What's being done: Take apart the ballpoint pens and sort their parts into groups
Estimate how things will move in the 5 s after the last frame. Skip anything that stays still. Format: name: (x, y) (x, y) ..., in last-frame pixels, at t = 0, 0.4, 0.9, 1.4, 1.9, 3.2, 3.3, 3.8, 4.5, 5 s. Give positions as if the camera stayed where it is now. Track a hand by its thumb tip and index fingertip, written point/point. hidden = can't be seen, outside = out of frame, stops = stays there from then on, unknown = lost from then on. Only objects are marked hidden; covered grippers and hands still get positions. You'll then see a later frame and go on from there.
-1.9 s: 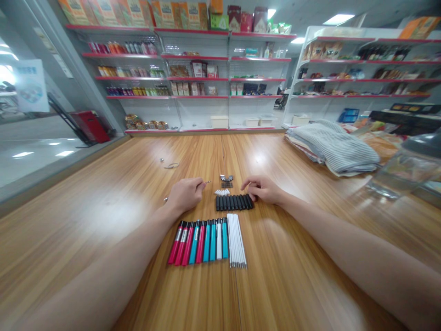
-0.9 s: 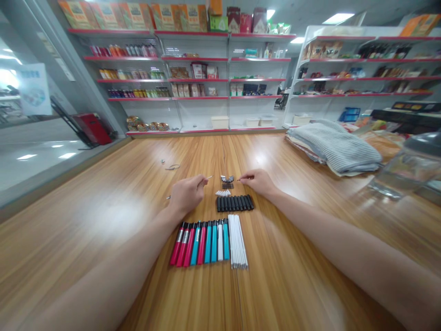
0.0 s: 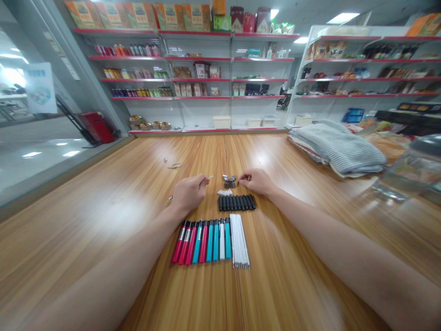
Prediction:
white ink refill: (210, 177) (210, 178) (212, 179) (212, 180) (215, 178) (221, 180) (223, 182) (251, 220) (262, 247) (248, 240)
left hand: (207, 181)/(208, 184) (208, 182)/(207, 185) (208, 183)/(209, 186) (210, 184)/(212, 188) (213, 183)/(214, 187) (214, 184)/(214, 188) (215, 185)/(216, 189) (212, 182)/(215, 173) (208, 182)/(214, 174) (208, 182)/(214, 175)
right hand: (241, 182)/(240, 182) (240, 182)/(240, 182) (239, 183)/(238, 182) (239, 184)/(238, 183) (239, 183)/(239, 184) (238, 179)/(240, 179) (234, 181)/(236, 181) (249, 212)/(251, 213) (263, 230)/(266, 237) (255, 227)/(253, 230)

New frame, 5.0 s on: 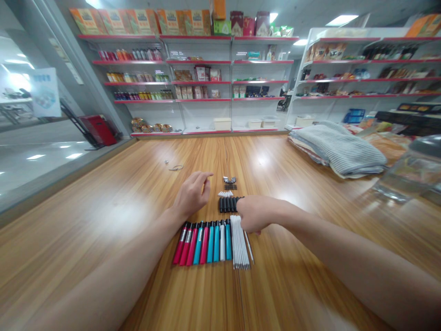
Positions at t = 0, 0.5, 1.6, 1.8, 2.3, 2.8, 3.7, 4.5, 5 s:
white pen barrel with black end: hidden hidden (228, 180) (228, 179) (235, 175) (238, 179) (241, 184) (233, 183) (222, 171)
left hand: (209, 183)/(215, 176) (198, 177)/(205, 171) (218, 185)/(221, 181) (219, 186)/(222, 183) (217, 186)/(215, 185) (216, 191)/(216, 191) (217, 193)/(218, 190) (221, 191)/(223, 186) (210, 171)/(211, 172)
right hand: (255, 229)/(253, 231) (234, 204)/(236, 205) (236, 176)/(235, 177) (236, 176)/(236, 177) (247, 168)/(245, 174) (249, 170)/(248, 178) (250, 173)/(252, 182) (244, 172)/(244, 181) (243, 173)/(238, 181)

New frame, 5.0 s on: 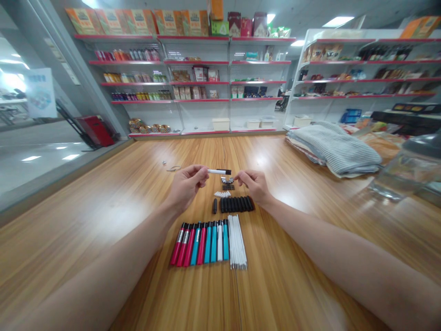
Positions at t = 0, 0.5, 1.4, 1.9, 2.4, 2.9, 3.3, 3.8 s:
white pen barrel with black end: (218, 172) (192, 175) (169, 235) (171, 242) (170, 249) stops
left hand: (207, 171)/(208, 173) (186, 172)/(183, 175) (170, 242)/(168, 244) (174, 247)/(172, 249) (179, 225)/(182, 215) (171, 223)/(176, 218) (143, 227)/(150, 228) (95, 238)/(102, 235)
right hand: (241, 173)/(236, 181) (246, 171)/(241, 177) (270, 192)/(265, 198) (271, 196)/(267, 201) (268, 196)/(264, 202) (265, 207)/(261, 215) (250, 232)/(240, 225) (247, 232)/(236, 220)

